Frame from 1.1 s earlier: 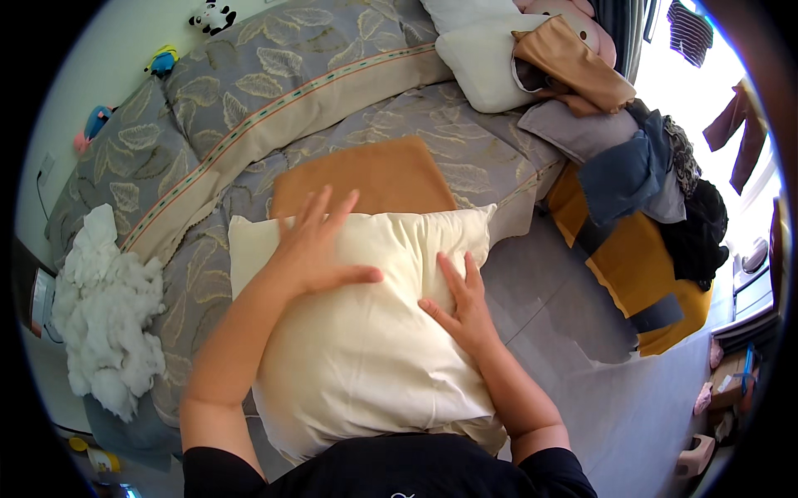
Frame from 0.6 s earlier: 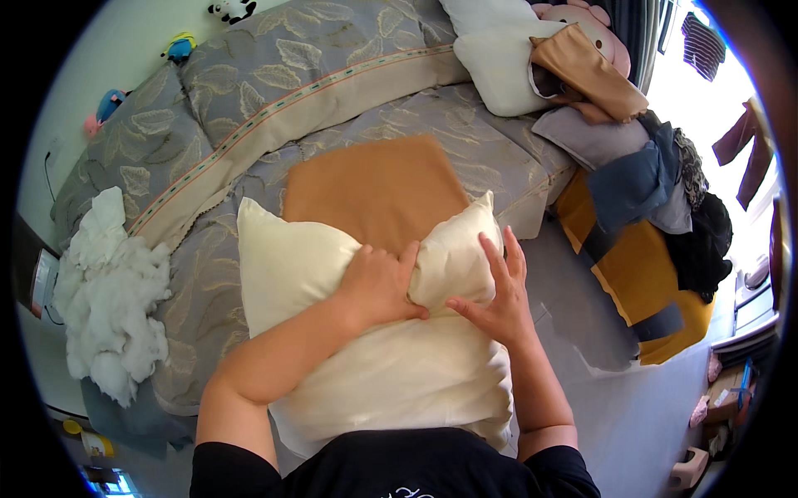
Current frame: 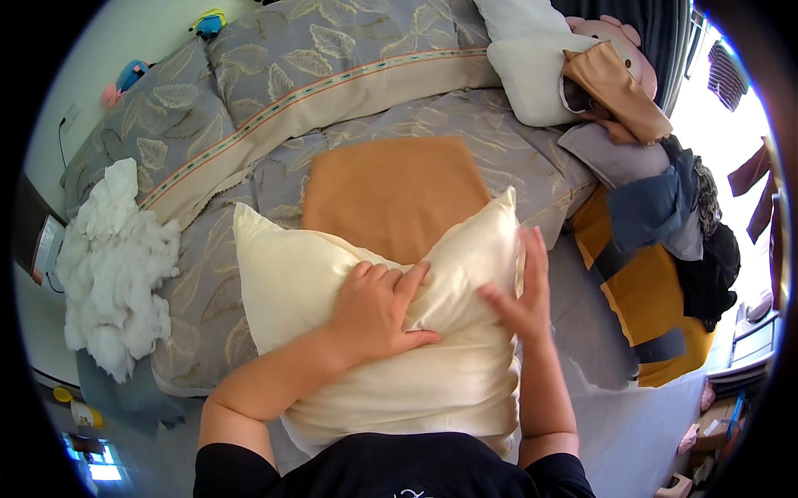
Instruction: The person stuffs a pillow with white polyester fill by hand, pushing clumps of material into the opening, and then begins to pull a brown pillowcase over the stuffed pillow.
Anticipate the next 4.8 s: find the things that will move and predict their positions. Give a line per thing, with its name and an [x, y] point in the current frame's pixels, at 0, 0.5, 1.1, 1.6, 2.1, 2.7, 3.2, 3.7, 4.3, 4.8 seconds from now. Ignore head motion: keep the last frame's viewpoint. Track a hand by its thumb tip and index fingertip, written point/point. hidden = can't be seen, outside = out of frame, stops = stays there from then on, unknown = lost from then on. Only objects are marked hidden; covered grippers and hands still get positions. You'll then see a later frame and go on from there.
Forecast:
cream pillow: [387, 334] [377, 312] [389, 328] [390, 342] [391, 354] [392, 335] [399, 340] [396, 357] [411, 351] [400, 351]
brown pillowcase: [394, 195] [394, 195] [394, 195] [394, 195] [402, 200] [386, 191] [390, 200] [395, 219] [401, 220] [412, 219]
left hand: [435, 336]/[422, 264] [260, 258]/[231, 245] [417, 319]/[387, 246] [395, 315]/[382, 287] [374, 350]/[367, 320] [417, 341]/[421, 310] [409, 299]/[407, 268] [422, 261]/[411, 226] [395, 277]/[394, 262] [394, 304]/[389, 277]
right hand: [473, 298]/[509, 236] [463, 302]/[503, 234] [417, 303]/[413, 275] [411, 350]/[406, 341] [433, 285]/[430, 274] [410, 213]/[419, 204] [457, 269]/[459, 261] [418, 306]/[420, 301] [475, 256]/[486, 225] [492, 300]/[495, 270]

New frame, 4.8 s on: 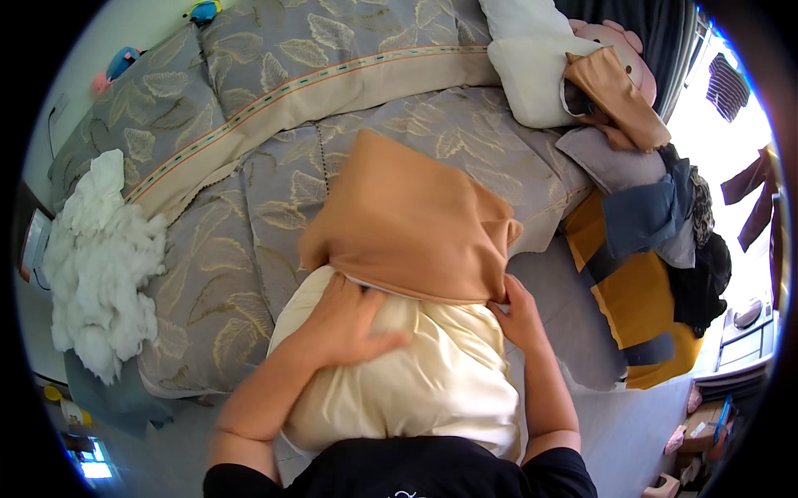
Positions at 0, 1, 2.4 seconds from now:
cream pillow: [399, 361] [405, 330] [416, 372]
brown pillowcase: [411, 222] [432, 194] [423, 222]
left hand: [393, 313]/[388, 284] [401, 291]/[378, 245] [434, 298]/[421, 275]
right hand: [490, 305]/[494, 276] [414, 341]/[434, 288] [418, 318]/[411, 309]

